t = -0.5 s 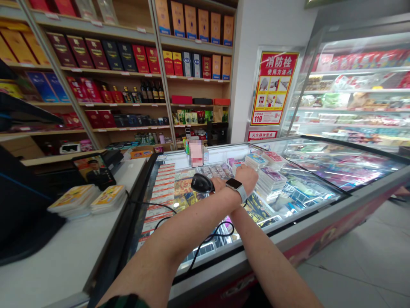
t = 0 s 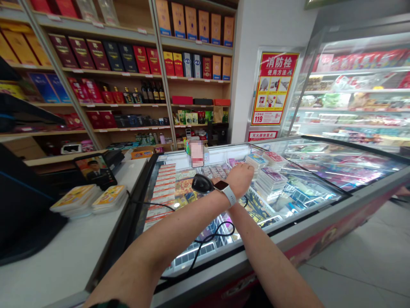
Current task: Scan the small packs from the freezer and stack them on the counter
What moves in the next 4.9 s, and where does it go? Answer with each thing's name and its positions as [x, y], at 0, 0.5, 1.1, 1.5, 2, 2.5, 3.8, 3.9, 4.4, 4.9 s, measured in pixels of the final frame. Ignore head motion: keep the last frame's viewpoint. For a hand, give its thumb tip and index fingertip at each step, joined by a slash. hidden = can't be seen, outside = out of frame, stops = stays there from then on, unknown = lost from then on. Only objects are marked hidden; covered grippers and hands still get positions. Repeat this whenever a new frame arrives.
black handheld barcode scanner: hidden hidden [200, 178] [207, 177] stops
small pack with blue label: hidden [242, 174] [224, 192] [197, 194] [179, 187] [189, 187] [179, 180] [176, 177] [178, 169] [177, 170]

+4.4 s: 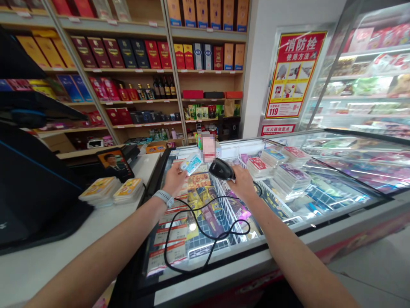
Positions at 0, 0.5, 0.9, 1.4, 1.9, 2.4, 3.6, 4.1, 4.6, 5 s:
small pack with blue label: [191, 164] [190, 165] [188, 165] [189, 165] [189, 165] [190, 164] [188, 164] [130, 172] [128, 181] [125, 181]
left hand: [190, 173]/[188, 164] [189, 173]/[187, 166] [187, 173]/[185, 168] [187, 174]/[185, 167] [188, 173]/[185, 166] [189, 172]/[186, 165] [185, 172]/[183, 162] [133, 177]/[134, 166] [133, 191]/[133, 184] [138, 193]/[143, 185]

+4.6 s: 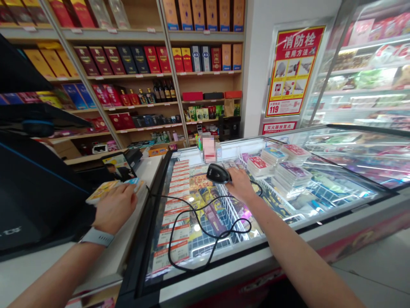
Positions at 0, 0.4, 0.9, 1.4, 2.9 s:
left hand: [136, 193]/[136, 187] [141, 195]/[146, 187] [140, 192]/[144, 185] [142, 192]/[145, 186] [306, 187]/[306, 168]

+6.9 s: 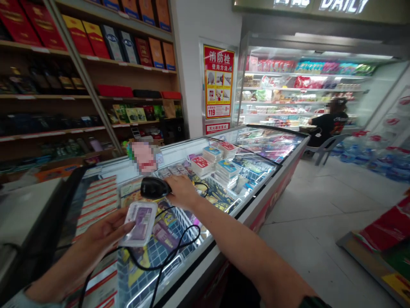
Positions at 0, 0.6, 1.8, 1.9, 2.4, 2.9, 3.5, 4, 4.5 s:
small pack with purple label: [140, 223] [134, 219] [111, 207] [113, 206] [117, 205] [117, 203] [97, 191] [94, 190] [90, 189]
left hand: [137, 222]/[143, 206] [129, 217]/[136, 201] [107, 218]/[107, 194] [103, 221]/[110, 193] [104, 220]/[113, 198] [106, 218]/[110, 196] [95, 208]/[80, 190] [92, 208]/[76, 190] [88, 207]/[70, 190]

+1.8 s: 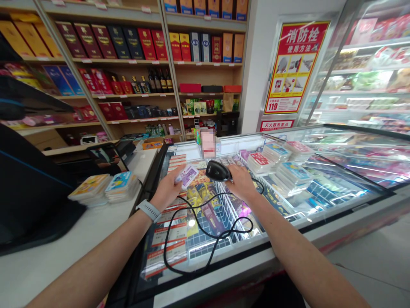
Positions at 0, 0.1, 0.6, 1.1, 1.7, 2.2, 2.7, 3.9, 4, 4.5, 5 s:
small pack with purple label: [187, 176] [188, 176] [190, 176] [190, 175] [181, 162] [180, 161] stops
left hand: [184, 183]/[185, 166] [181, 184]/[187, 166] [182, 184]/[188, 170] [183, 183]/[187, 168] [179, 174]/[173, 159] stops

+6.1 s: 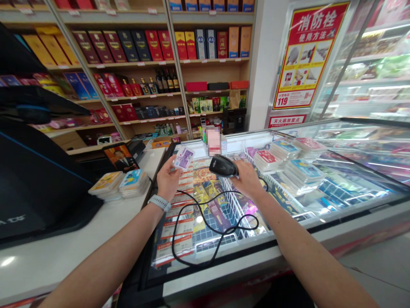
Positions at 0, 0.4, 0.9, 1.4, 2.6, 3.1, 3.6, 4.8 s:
small pack with purple label: [184, 157] [176, 159] [101, 169] [106, 180] stops
left hand: [183, 169]/[176, 156] [174, 169]/[168, 158] [88, 181]/[91, 164] [93, 195]/[108, 182] [144, 182]/[151, 170] [206, 179]/[215, 166] [308, 197]/[310, 174] [310, 180]/[312, 178]
right hand: [233, 175]/[228, 166] [233, 175]/[229, 168] [232, 175]/[228, 168] [233, 176]/[229, 169] [233, 177]/[228, 169] [234, 177]/[228, 169] [228, 184]/[223, 170] [230, 178]/[227, 170]

